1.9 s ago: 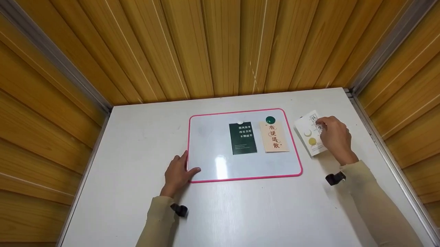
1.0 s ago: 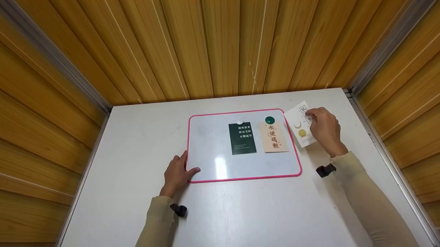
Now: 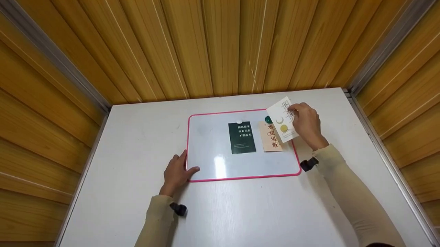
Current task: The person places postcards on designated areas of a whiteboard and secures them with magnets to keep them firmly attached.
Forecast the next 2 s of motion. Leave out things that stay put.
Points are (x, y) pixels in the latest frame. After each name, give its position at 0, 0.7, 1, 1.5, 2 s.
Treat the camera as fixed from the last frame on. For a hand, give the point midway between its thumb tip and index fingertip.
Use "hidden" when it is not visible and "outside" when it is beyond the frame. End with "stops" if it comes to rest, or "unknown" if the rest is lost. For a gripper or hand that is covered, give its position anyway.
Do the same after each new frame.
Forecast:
white postcard with gold moons: (284, 119) (275, 118) (269, 118) (258, 120) (246, 123)
right hand: (296, 113) (285, 112) (279, 112) (267, 114) (255, 117)

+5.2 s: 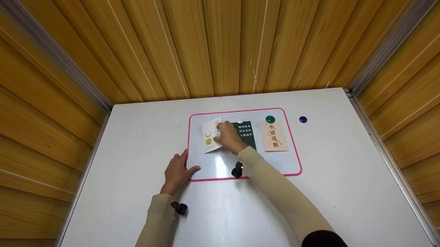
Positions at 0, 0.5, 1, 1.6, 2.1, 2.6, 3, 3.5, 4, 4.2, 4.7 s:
right hand: (219, 136) (218, 141) (218, 142) (220, 142) (220, 141) (220, 140) (219, 139) (215, 135) (214, 132) (216, 130) (225, 125)

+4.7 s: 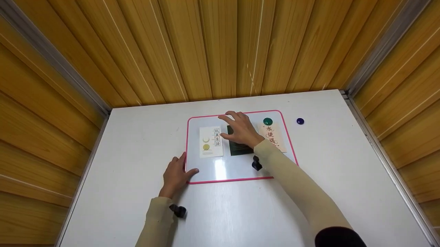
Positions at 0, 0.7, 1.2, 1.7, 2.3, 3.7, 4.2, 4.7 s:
right hand: (223, 128) (239, 123) (249, 120) (256, 118) unknown

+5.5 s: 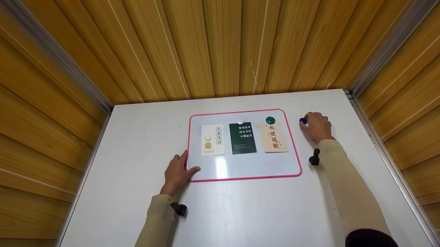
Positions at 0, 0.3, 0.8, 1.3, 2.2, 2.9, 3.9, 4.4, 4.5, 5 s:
round blue magnet: (303, 121) (303, 121) (304, 121) (303, 120) (294, 117) (286, 115) (270, 112) (261, 112) (259, 112) (248, 112)
right hand: (307, 123) (307, 123) (307, 123) (307, 123) (298, 120) (289, 118) (273, 115) (264, 115) (262, 115) (251, 115)

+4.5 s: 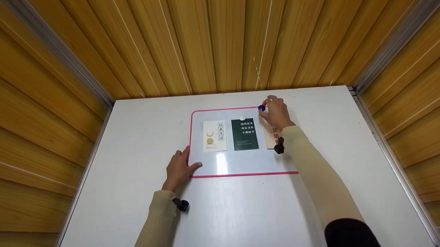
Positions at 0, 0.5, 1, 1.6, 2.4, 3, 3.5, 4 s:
round blue magnet: (261, 108) (250, 108) (241, 110) (230, 113) (220, 116) (217, 118) stops
right hand: (265, 111) (253, 111) (243, 113) (232, 116) (223, 118) (219, 119) stops

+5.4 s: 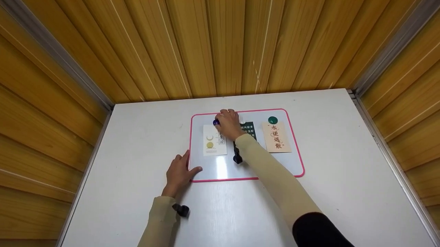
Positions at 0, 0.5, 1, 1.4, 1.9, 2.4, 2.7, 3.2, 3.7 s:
right hand: (219, 124) (218, 124) (219, 124) (220, 124) (220, 122) (228, 127) (239, 133) (258, 142) (282, 150)

